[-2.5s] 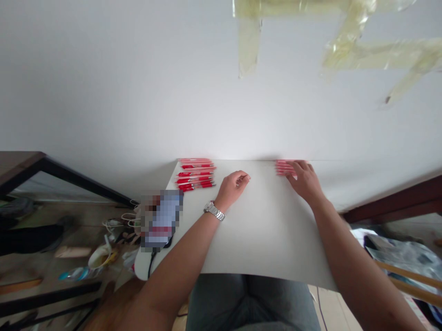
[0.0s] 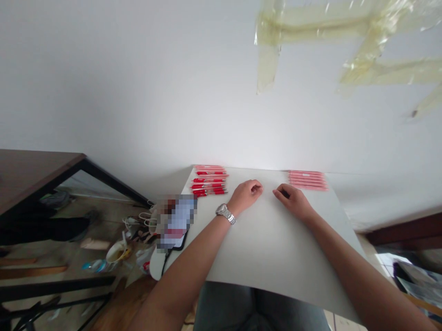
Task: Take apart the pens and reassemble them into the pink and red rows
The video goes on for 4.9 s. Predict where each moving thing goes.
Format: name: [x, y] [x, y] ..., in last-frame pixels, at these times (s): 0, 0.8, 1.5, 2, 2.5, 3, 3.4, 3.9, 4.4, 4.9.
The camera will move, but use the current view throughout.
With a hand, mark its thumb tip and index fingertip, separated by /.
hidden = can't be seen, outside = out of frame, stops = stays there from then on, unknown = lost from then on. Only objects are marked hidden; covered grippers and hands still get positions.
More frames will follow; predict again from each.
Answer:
pink pen barrel: [211, 177] [211, 177] [211, 177] [220, 174] [217, 166] [233, 166] [252, 189] [269, 189] [268, 189] [274, 188]
left hand: [262, 190]/[263, 192] [214, 175]/[213, 177] [215, 173]/[212, 177] [215, 174]/[212, 175] [217, 170]/[215, 170] [230, 171]/[229, 168] [252, 187]/[252, 181] [268, 187]/[262, 182] [268, 186]/[261, 184] [266, 184]/[264, 183]

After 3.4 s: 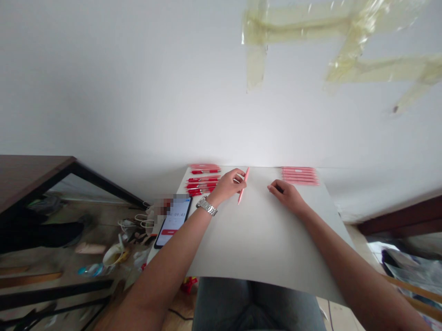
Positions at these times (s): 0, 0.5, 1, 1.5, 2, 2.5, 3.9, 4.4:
pink pen barrel: [243, 187] [259, 186] [260, 186] [265, 185] [267, 186] stops
left hand: [246, 184]/[246, 179] [262, 184]/[256, 180] [262, 183]/[255, 182] [259, 181]/[258, 180] [252, 176]/[258, 174] [258, 180]/[264, 183] [254, 177]/[259, 177] [256, 179]/[259, 178]
right hand: [269, 187]/[274, 193] [269, 187]/[274, 193] [271, 186]/[273, 192] [269, 189]/[268, 190] [269, 190]/[269, 191] [268, 189]/[263, 194] [268, 188]/[269, 190] [269, 189]/[273, 190]

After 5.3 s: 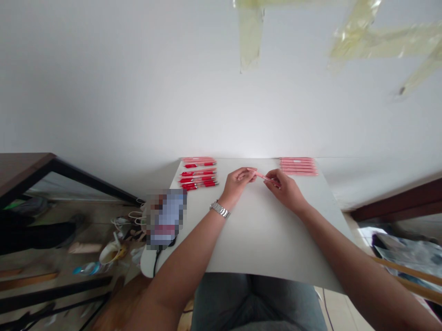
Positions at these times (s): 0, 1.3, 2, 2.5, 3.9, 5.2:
pink pen grip tip: hidden hidden hidden [253, 172] [242, 170] [244, 175]
left hand: [254, 173]/[257, 171] [254, 173]/[257, 170] [253, 171]/[256, 169] [252, 170]/[254, 168] [243, 167]/[243, 167] [245, 179]/[247, 180]

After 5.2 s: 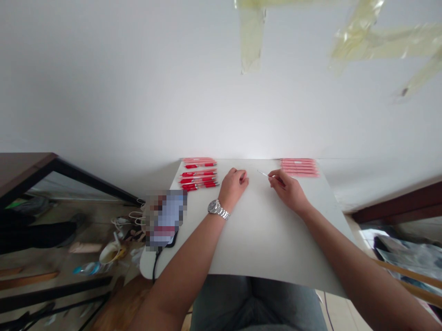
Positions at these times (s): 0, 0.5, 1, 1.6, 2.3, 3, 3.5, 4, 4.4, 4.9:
small metal spring: hidden hidden hidden hidden hidden [250, 170] [241, 165] [242, 170] [242, 178] [243, 180]
left hand: [246, 179]/[247, 181] [249, 180]/[250, 175] [247, 175]/[248, 172] [249, 173]/[252, 168] [256, 177]/[257, 176] [249, 170]/[248, 172] [244, 169]/[241, 166] [241, 173]/[244, 169] [242, 176]/[243, 174] [244, 176]/[244, 174]

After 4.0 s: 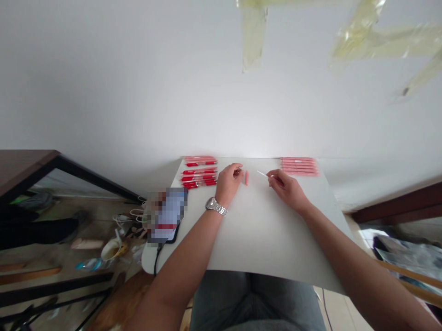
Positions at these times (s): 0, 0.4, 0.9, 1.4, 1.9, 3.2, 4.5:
small metal spring: [242, 168] [242, 177] stops
left hand: [242, 172]/[244, 167] [243, 174]/[243, 172] [244, 175]/[244, 173] [240, 173]/[243, 171] [240, 176]/[242, 176] [256, 177]/[258, 174] [250, 168]/[249, 170]

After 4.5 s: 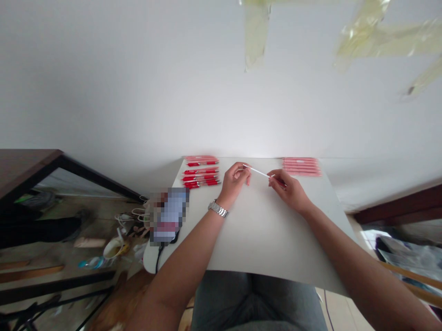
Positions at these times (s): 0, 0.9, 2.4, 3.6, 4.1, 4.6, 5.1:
pink pen barrel: [276, 179] [276, 179] [276, 178] [277, 179] [270, 182] [268, 179] [267, 178]
white pen refill: [257, 171] [238, 172] [239, 181] [242, 187] hidden hidden hidden
left hand: [252, 168]/[250, 170] [240, 167]/[238, 164] [242, 174]/[242, 174] [245, 171]/[247, 170] [262, 183]/[262, 179] [257, 179]/[258, 178] [256, 180]/[258, 178]

